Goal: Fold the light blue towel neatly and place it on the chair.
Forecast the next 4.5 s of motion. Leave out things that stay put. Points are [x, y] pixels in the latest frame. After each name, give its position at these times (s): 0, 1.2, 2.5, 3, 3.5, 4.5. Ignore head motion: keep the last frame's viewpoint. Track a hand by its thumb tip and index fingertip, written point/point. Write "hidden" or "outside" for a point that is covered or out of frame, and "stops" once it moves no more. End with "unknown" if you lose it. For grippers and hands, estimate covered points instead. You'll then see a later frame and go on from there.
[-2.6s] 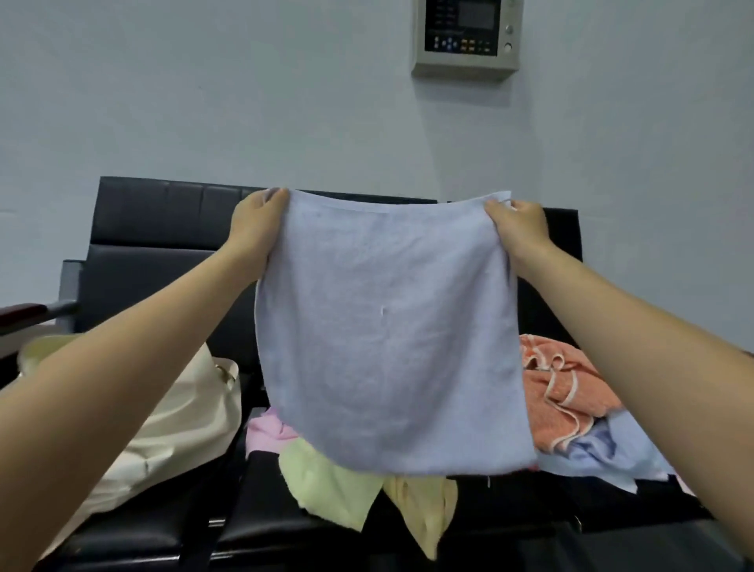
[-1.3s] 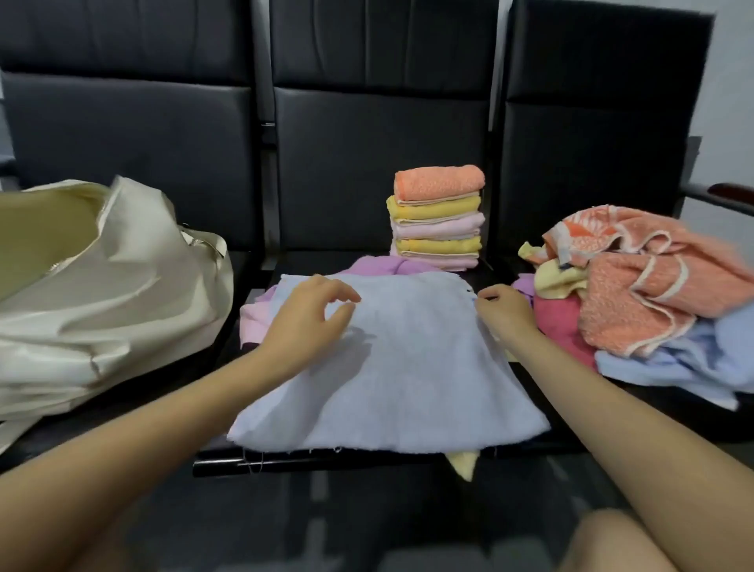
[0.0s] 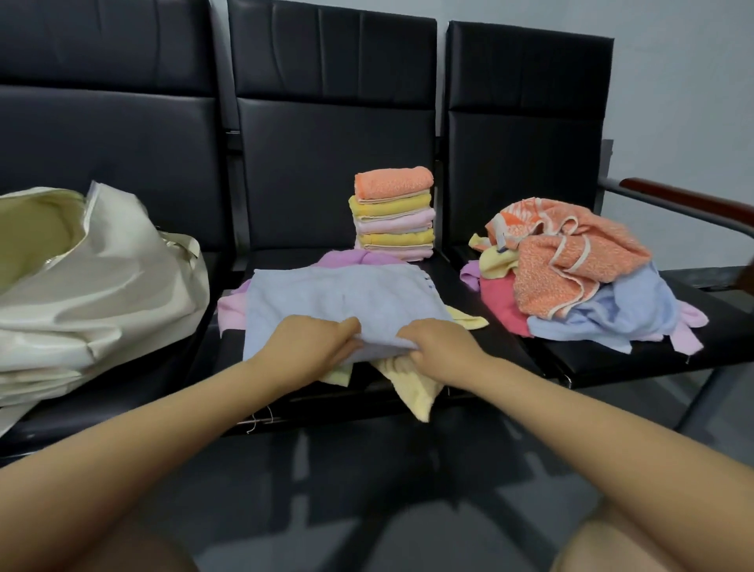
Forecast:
light blue striped towel: [344, 309] [351, 337] [358, 314] [325, 311] [344, 314] [332, 312]
left hand: [352, 345]/[336, 340] [245, 315]/[240, 335] [327, 278]/[327, 270] [314, 296]/[330, 294] [352, 288]/[351, 277] [327, 297]/[316, 297]
right hand: [406, 343]/[401, 341] [435, 319]/[432, 328] [414, 299]/[438, 311] [369, 267]/[367, 271] [427, 268]/[416, 264] [354, 296]/[365, 305]

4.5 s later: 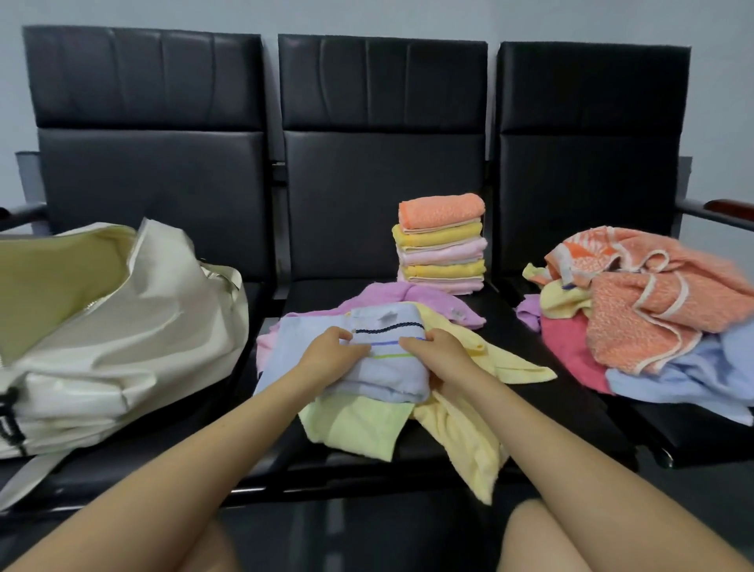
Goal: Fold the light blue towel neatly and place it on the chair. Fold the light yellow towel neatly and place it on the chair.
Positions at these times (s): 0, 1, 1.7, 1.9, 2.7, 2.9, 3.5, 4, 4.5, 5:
light blue striped towel: [375, 356] [304, 347] [298, 353] [308, 334] [365, 271] [388, 235] [444, 176] [444, 199] stops
small pale yellow-green towel: [357, 425] [357, 425] [357, 425] [357, 425] [357, 425] [357, 425] [357, 425] [357, 425] [360, 406] [364, 411]
left hand: [369, 340]/[357, 339] [292, 335]/[294, 335] [270, 351]/[260, 363] [283, 315]/[278, 351] [341, 245]/[373, 264] [358, 204]/[378, 215] [415, 175]/[410, 167] [406, 208]/[388, 204] [350, 332]/[353, 350] [368, 332]/[363, 348]
right hand: [399, 339]/[411, 350] [324, 339]/[334, 318] [300, 360]/[316, 364] [309, 307]/[310, 306] [379, 240]/[358, 255] [441, 205]/[404, 220] [466, 159]/[482, 150] [475, 222]/[475, 219] [384, 342]/[390, 363] [389, 348]/[386, 362]

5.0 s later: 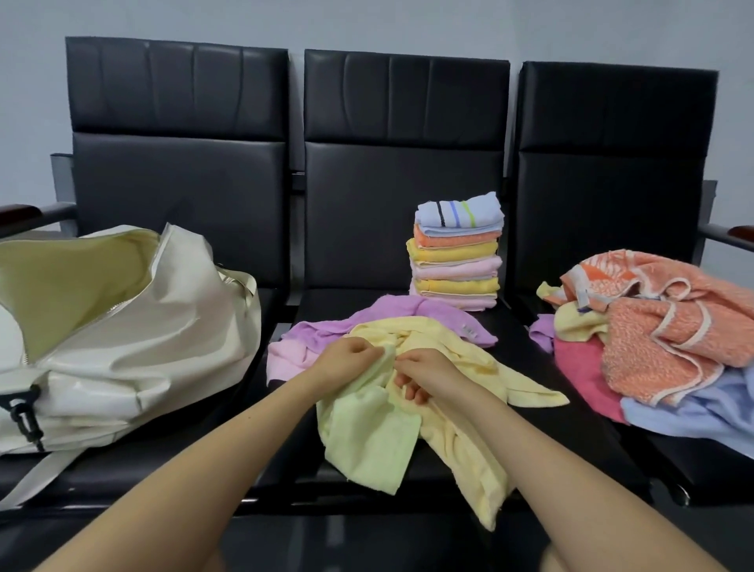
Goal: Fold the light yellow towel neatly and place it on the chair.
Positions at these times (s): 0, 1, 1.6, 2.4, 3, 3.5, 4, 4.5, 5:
small pale yellow-green towel: [370, 425] [344, 371] [390, 389] [400, 403] [391, 393] [396, 413] [398, 398] [402, 401] [382, 399]
left hand: [378, 346]/[372, 362] [242, 278]/[256, 282] [292, 277]/[307, 288] [369, 428]/[363, 424] [337, 404]/[322, 412] [332, 421]/[310, 437] [345, 364]/[324, 368] [357, 366]/[364, 342] [352, 382]/[356, 374]
right hand: [398, 364]/[394, 377] [415, 349]/[406, 358] [480, 272]/[461, 275] [372, 451]/[389, 440] [433, 424]/[455, 428] [457, 415]/[463, 431] [458, 353]/[464, 360] [457, 365]/[484, 374] [426, 352]/[428, 336]

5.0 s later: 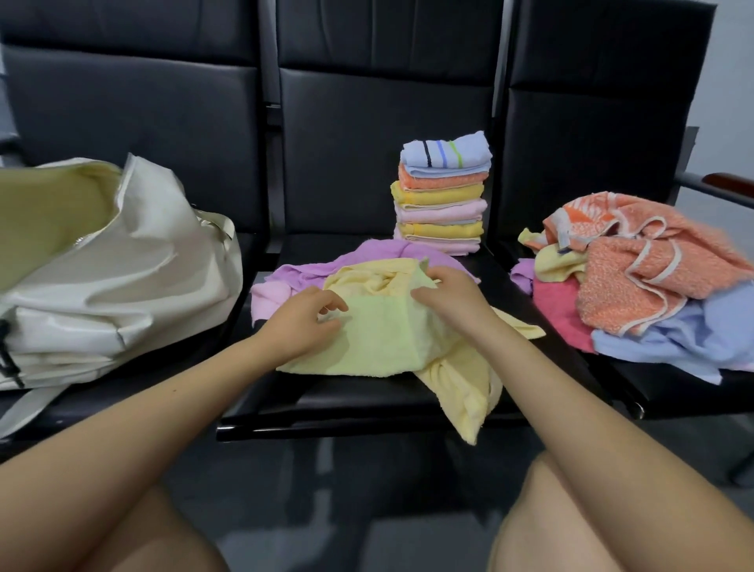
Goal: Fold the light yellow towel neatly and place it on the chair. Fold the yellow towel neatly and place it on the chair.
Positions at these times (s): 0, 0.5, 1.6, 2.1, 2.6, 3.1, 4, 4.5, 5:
small pale yellow-green towel: [371, 334] [399, 335] [393, 335] [381, 334] [367, 334] [328, 330] [338, 286] [427, 153] [445, 132]
left hand: [342, 319]/[345, 312] [360, 334]/[362, 319] [361, 345]/[361, 325] [347, 325]/[353, 318] [347, 322]/[347, 310] [293, 290]/[318, 310] [321, 272]/[333, 284] [396, 156]/[393, 152] [428, 149]/[414, 142]
right hand: [415, 289]/[416, 274] [449, 335]/[472, 332] [442, 333]/[457, 333] [427, 299]/[428, 292] [386, 320]/[407, 338] [333, 286]/[328, 303] [340, 277]/[335, 272] [449, 172]/[449, 164] [482, 141]/[483, 145]

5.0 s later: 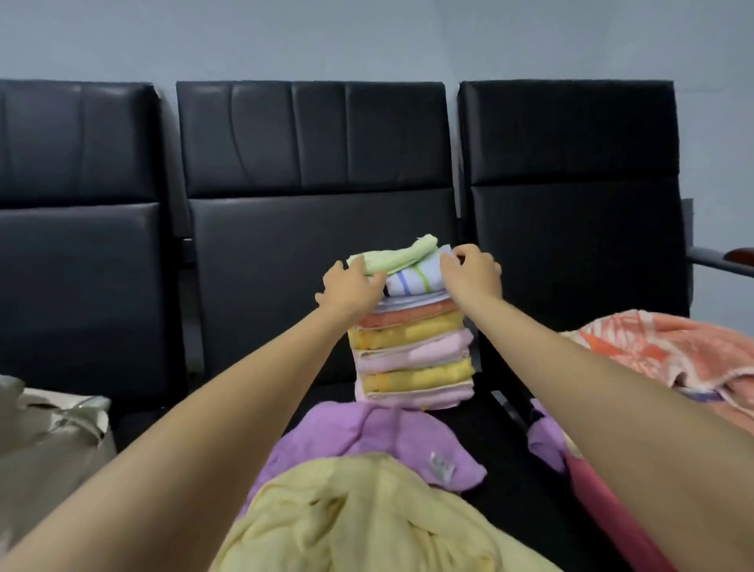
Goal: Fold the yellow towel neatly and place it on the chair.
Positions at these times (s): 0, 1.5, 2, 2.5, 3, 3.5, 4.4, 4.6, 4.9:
long yellow towel: [371, 521] [361, 462] [379, 521] [384, 525] [353, 539] outside outside outside outside
left hand: [378, 275]/[361, 265] [131, 384]/[146, 402] [283, 567]/outside [300, 541]/[317, 550] [228, 509]/[218, 539] outside [241, 501]/[193, 446] [225, 475]/[222, 494] [176, 449]/[183, 471]
right hand: [448, 258]/[450, 260] [466, 375]/[427, 390] [474, 555]/[477, 543] [465, 571]/[445, 527] [458, 559]/[462, 544] outside [342, 464]/[377, 443] [346, 464]/[353, 491] [480, 406]/[451, 397]

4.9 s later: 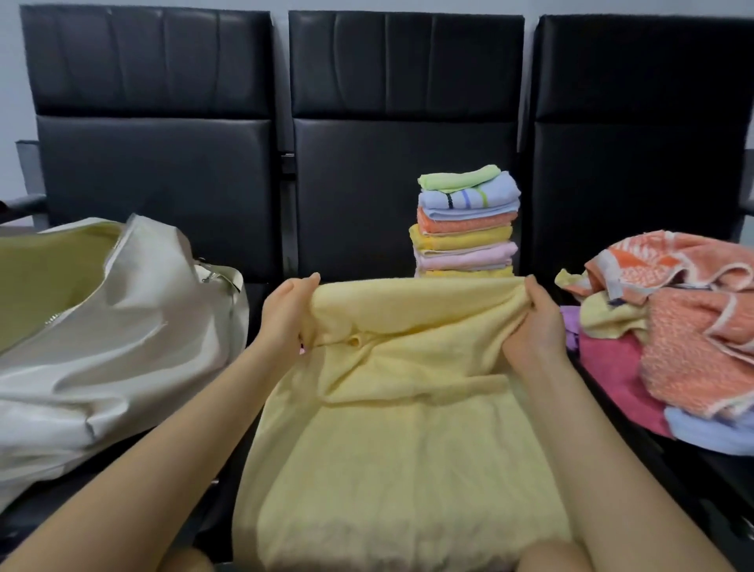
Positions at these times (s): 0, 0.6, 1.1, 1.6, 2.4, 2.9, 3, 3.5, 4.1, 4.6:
long yellow towel: [406, 413] [399, 447] [393, 459] [401, 432] [422, 405] [416, 436] [419, 438] [423, 454] [410, 389] [410, 376]
left hand: [317, 274]/[319, 290] [346, 341]/[347, 358] [331, 360]/[334, 376] [346, 337]/[346, 339] [331, 261]/[329, 250] [404, 369]/[415, 372] [406, 395]/[413, 403] [368, 518]/[352, 499] [369, 379]/[366, 383] [364, 431]/[357, 429]
right hand: [519, 274]/[499, 268] [362, 389]/[363, 353] [339, 425]/[342, 414] [459, 285]/[443, 286] [509, 287]/[507, 289] [496, 332]/[486, 313] [490, 334]/[474, 320] [471, 531]/[462, 471] [415, 408]/[423, 399] [423, 408]/[427, 418]

